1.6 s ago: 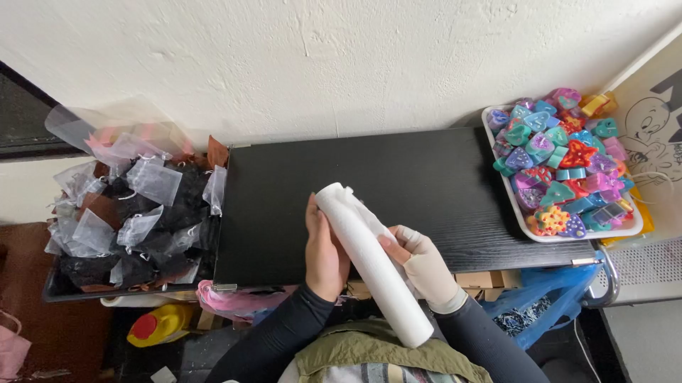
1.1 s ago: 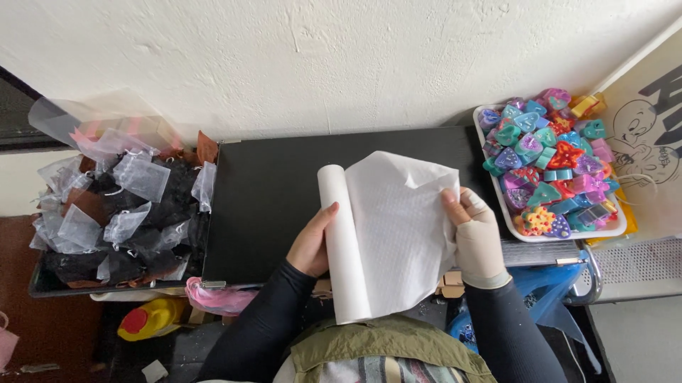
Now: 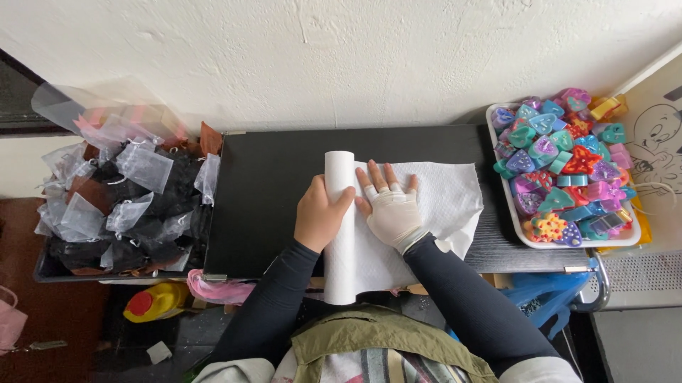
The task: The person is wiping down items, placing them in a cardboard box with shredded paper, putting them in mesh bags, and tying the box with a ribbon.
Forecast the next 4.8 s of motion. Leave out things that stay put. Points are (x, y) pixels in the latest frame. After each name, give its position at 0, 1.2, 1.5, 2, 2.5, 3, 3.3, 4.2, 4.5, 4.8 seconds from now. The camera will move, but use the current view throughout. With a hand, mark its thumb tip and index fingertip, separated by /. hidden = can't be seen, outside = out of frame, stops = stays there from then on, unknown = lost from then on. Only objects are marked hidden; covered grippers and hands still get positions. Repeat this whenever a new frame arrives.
white paper towel roll: (340, 227) (329, 229) (220, 309) (160, 140) (126, 133) (152, 148) (164, 156) (170, 103) (209, 132) (209, 132)
white paper towel sheet: (424, 221) (431, 210) (440, 203) (423, 218) (423, 218) (423, 218) (423, 218) (423, 218) (423, 218) (429, 217)
left hand: (350, 189)/(332, 183) (326, 228)/(306, 196) (226, 292)/(176, 350) (181, 146)/(101, 148) (136, 126)/(64, 142) (168, 153)/(119, 138) (181, 156)/(148, 143) (191, 123)/(155, 108) (278, 161)/(247, 145) (388, 229)/(352, 207)
right hand: (358, 200)/(360, 170) (366, 184)/(373, 154) (382, 172)/(388, 145) (361, 195)/(369, 167) (360, 195)/(370, 173) (360, 195)/(368, 173) (360, 196)/(368, 173) (362, 196)/(369, 174) (362, 194)/(369, 169) (378, 188)/(377, 169)

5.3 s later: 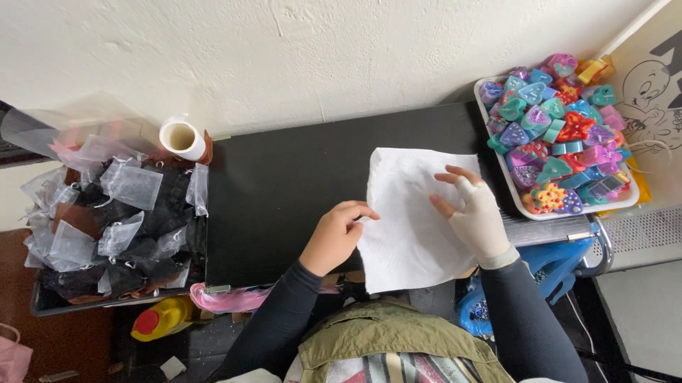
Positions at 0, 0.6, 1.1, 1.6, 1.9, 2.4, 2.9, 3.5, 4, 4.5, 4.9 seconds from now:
white paper towel sheet: (419, 218) (404, 223) (403, 233) (413, 253) (404, 250) (397, 241) (406, 250) (411, 240) (417, 250) (419, 237) (407, 231)
left hand: (359, 224)/(374, 218) (350, 216)/(337, 188) (344, 229)/(317, 186) (333, 243)/(333, 219) (324, 236)/(350, 236) (351, 230)/(345, 217) (394, 229)/(411, 199) (397, 239)/(396, 221) (376, 232)/(395, 236) (404, 241)/(398, 224) (387, 234)/(344, 184)
right hand: (432, 200)/(440, 179) (453, 214)/(484, 169) (462, 212)/(458, 215) (480, 224)/(476, 220) (477, 231)/(465, 229) (486, 239)/(472, 233) (419, 258)/(403, 235) (436, 234)/(424, 215) (463, 235)/(442, 238) (435, 245)/(441, 192) (432, 233)/(424, 229)

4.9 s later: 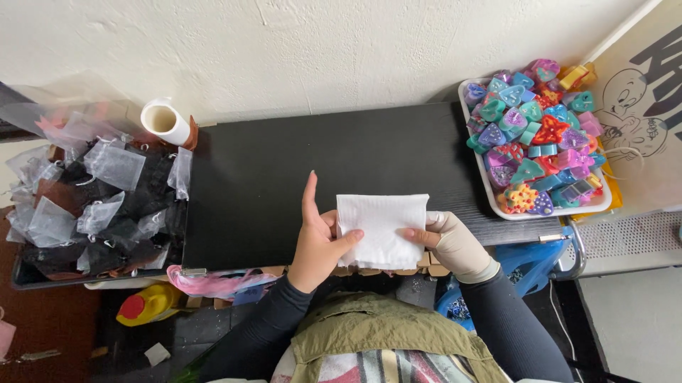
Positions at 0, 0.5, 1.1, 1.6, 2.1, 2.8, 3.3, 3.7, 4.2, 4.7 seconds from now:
white paper towel sheet: (382, 230) (367, 257) (413, 268) (461, 169) (292, 257) (223, 242) (432, 157) (412, 209) (472, 189) (475, 198)
yellow flower-shaped candle with red dots: (520, 197) (520, 197) (520, 197) (520, 197) (520, 197) (520, 197) (520, 197) (520, 197) (520, 197) (524, 214)
left hand: (359, 232)/(319, 179) (329, 253)/(352, 262) (384, 278)/(390, 275) (298, 246)/(304, 243) (234, 249)/(237, 246) (222, 254)/(223, 253) (240, 249)/(243, 249) (274, 238)/(277, 238) (276, 222)/(280, 221) (277, 222)/(281, 222)
right hand: (406, 233)/(398, 229) (408, 233)/(392, 209) (412, 272)/(422, 257) (445, 198)/(450, 170) (336, 269)/(302, 277) (277, 259)/(238, 268) (423, 175)/(417, 159) (410, 244)/(405, 221) (450, 214)/(470, 198) (463, 217)/(473, 207)

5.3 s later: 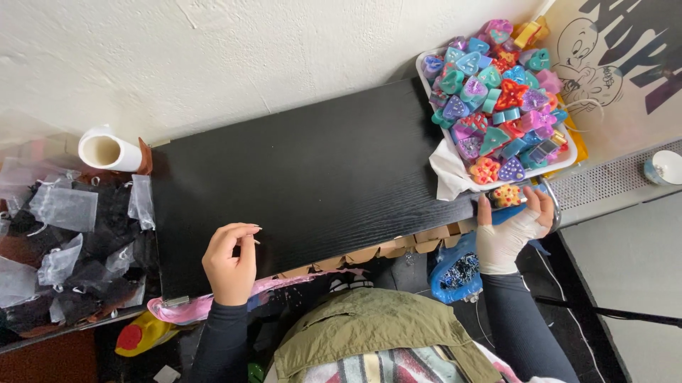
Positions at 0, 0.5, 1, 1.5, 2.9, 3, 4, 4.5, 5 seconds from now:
yellow flower-shaped candle with red dots: (506, 196) (548, 176) (546, 67) hidden hidden hidden hidden hidden hidden
small brown cardboard box: hidden hidden hidden hidden (468, 227) (472, 228) (411, 217) (331, 187) (332, 180)
left hand: (249, 230)/(255, 229) (246, 230)/(252, 227) (243, 232)/(249, 229) (249, 230)/(254, 228) (261, 237)/(268, 236) (261, 237)/(268, 236) (331, 285)/(334, 267) (334, 257)/(311, 204) (325, 245)/(306, 190)
right hand: (481, 200)/(527, 193) (535, 186)/(569, 175) (546, 69)/(559, 53) (547, 134)/(556, 123) (455, 227)/(487, 215) (458, 230)/(491, 218) (427, 286)/(416, 217) (405, 283)/(389, 244) (460, 265)/(476, 243)

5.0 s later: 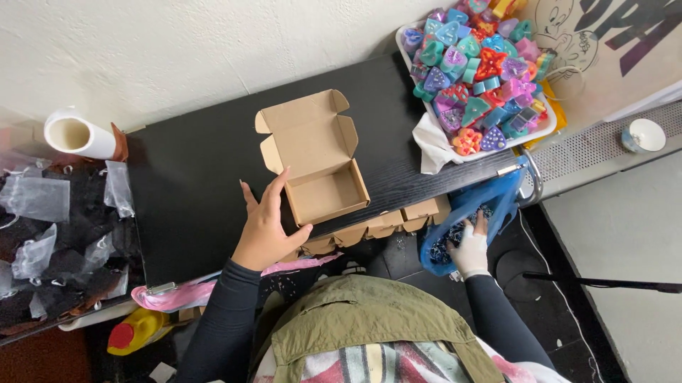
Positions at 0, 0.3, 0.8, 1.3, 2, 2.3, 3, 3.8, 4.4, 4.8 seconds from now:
clump of shredded paper: hidden hidden hidden hidden hidden hidden (478, 225) (466, 222) (535, 204) (565, 209)
blue plastic bag of shredded paper: (469, 226) (469, 226) (469, 226) (469, 226) (477, 223) (476, 223) (469, 227) (482, 216) (470, 222) (469, 223)
left hand: (310, 227)/(286, 171) (312, 224)/(287, 169) (315, 226)/(289, 170) (324, 226)/(264, 168) (439, 272)/(445, 254) (436, 259)/(443, 232) (426, 253)/(426, 240) (436, 245)/(433, 231) (426, 243)/(428, 242) (429, 249)/(427, 238)
right hand: (448, 242)/(463, 218) (457, 227)/(473, 220) (471, 218)/(486, 207) (472, 232)/(479, 221) (464, 230)/(478, 220) (467, 244)/(468, 235) (465, 226)/(467, 226) (456, 225)/(470, 212) (528, 203)/(536, 194) (591, 199)/(572, 204)

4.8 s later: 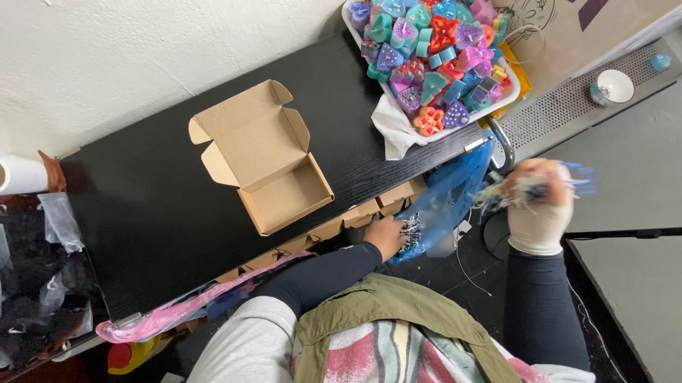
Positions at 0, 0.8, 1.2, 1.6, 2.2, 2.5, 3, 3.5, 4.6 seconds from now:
small brown cardboard box: (264, 160) (264, 160) (264, 160) (264, 160) (264, 160) (264, 160) (264, 160) (264, 160) (264, 174)
clump of shredded paper: (530, 188) (492, 201) (433, 195) (482, 211) (367, 251) (346, 246) (307, 238) (273, 234) (269, 206)
left hand: (406, 237)/(403, 226) (402, 240)/(423, 220) (405, 240)/(414, 219) (415, 241)/(417, 224) (361, 198)/(391, 183) (344, 238)/(360, 231) (278, 235)/(301, 187) (269, 220)/(281, 213) (280, 252)/(257, 238)
right hand: (554, 175)/(536, 182) (442, 217)/(444, 201) (443, 206)/(429, 186) (467, 216)/(465, 203) (361, 275)/(359, 225) (335, 248)/(312, 226) (308, 312)/(290, 276) (323, 273)/(317, 206) (297, 249)/(287, 219)

